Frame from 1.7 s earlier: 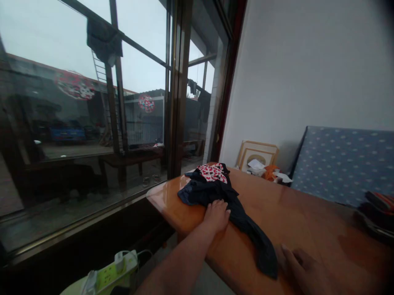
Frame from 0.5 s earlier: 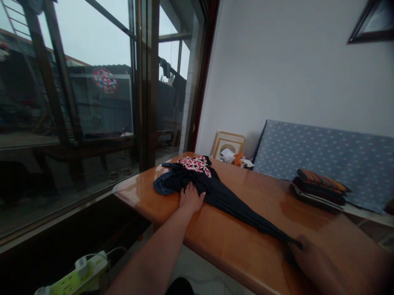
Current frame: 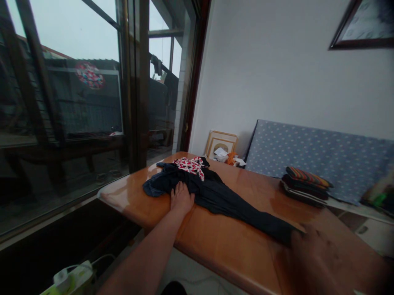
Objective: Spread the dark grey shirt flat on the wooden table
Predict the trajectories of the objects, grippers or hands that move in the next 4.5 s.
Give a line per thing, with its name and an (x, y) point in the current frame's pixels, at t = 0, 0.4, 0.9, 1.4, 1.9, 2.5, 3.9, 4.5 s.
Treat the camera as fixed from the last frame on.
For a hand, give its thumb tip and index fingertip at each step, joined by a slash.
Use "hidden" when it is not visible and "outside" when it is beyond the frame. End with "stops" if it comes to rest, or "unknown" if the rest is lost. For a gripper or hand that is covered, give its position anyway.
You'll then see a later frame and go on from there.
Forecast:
dark grey shirt: (240, 208) (242, 210) (247, 213) (257, 227) (260, 223) (276, 226) (275, 223) (271, 216)
left hand: (192, 193)/(185, 184) (193, 194)/(186, 184) (190, 193)/(184, 184) (192, 194)/(185, 184) (197, 195)/(192, 183) (201, 192)/(197, 186) (211, 178)/(206, 166) (200, 177)/(193, 170)
right hand: (293, 226)/(297, 221) (238, 218)/(235, 217) (286, 236)/(283, 236) (325, 240)/(321, 238) (238, 211)/(243, 204) (274, 202)/(272, 203) (261, 200)/(261, 201) (260, 200)/(261, 201)

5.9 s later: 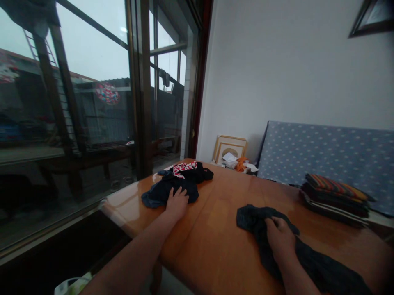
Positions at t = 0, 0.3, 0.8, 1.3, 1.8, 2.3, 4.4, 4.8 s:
dark grey shirt: (289, 247) (290, 247) (295, 255) (291, 259) (288, 271) (292, 285) (271, 293) outside
dark navy garment: (167, 192) (160, 197) stops
left hand: (188, 202)/(191, 200) (207, 225)/(205, 215) (217, 249)/(214, 235) (214, 248)/(213, 239) (212, 265)/(213, 251) (211, 294)/(212, 264) outside (262, 243)/(270, 246)
right hand: (268, 219)/(271, 218) (266, 220)/(269, 218) (260, 226)/(260, 221) (260, 248)/(256, 245) (263, 276)/(260, 271) outside/(268, 294) unknown

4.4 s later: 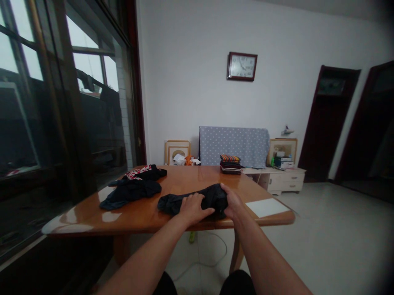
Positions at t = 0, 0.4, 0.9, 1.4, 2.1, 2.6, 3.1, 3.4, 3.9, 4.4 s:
dark grey shirt: (197, 200) (199, 202) (188, 193) (187, 200) (188, 203) (189, 204) (190, 210) (192, 217) stops
left hand: (209, 208)/(205, 200) (190, 181)/(193, 182) (162, 161)/(163, 164) (159, 169)/(160, 172) (161, 172)/(162, 175) (162, 171)/(164, 175) (166, 181)/(164, 191) (168, 205)/(165, 203) (167, 215)/(168, 209) (157, 200)/(160, 199)

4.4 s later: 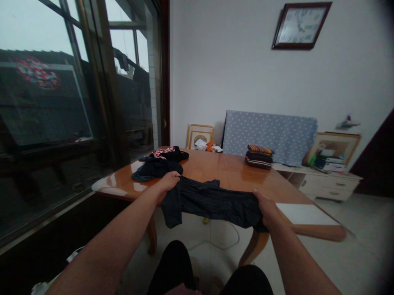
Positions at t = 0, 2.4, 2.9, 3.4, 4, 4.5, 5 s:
dark grey shirt: (211, 202) (245, 210) (218, 173) (208, 166) (208, 168) (216, 177) (218, 186)
left hand: (179, 181)/(181, 180) (203, 188)/(219, 191) (208, 142)/(207, 137) (199, 175)/(197, 172) (191, 171)/(192, 171) (182, 175)/(185, 174) (180, 178)/(180, 183)

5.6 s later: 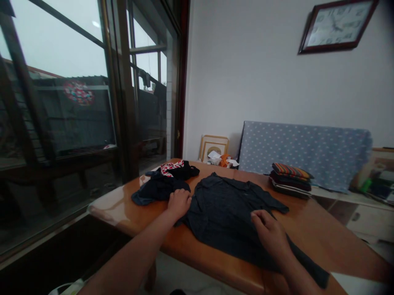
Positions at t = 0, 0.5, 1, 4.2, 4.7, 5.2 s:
dark grey shirt: (237, 217) (237, 217) (237, 217) hidden (227, 209) (226, 206)
dark navy garment: (159, 191) (154, 191) (157, 189) (152, 188) stops
left hand: (191, 199)/(191, 198) (171, 190)/(173, 186) (147, 175)/(143, 171) unknown
right hand: (254, 215)/(252, 218) (229, 196)/(227, 199) (230, 200)/(230, 201) (228, 198)/(225, 200) (228, 197)/(225, 200) (231, 195)/(229, 199)

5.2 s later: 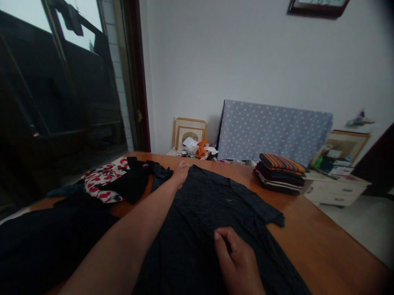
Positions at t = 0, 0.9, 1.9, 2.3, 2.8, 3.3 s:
dark grey shirt: (206, 225) (209, 270) (203, 245) (206, 271) (213, 293) outside
left hand: (189, 165)/(188, 161) (109, 293)/(122, 275) unknown
right hand: (219, 237)/(215, 242) (229, 246)/(225, 235) outside outside outside outside

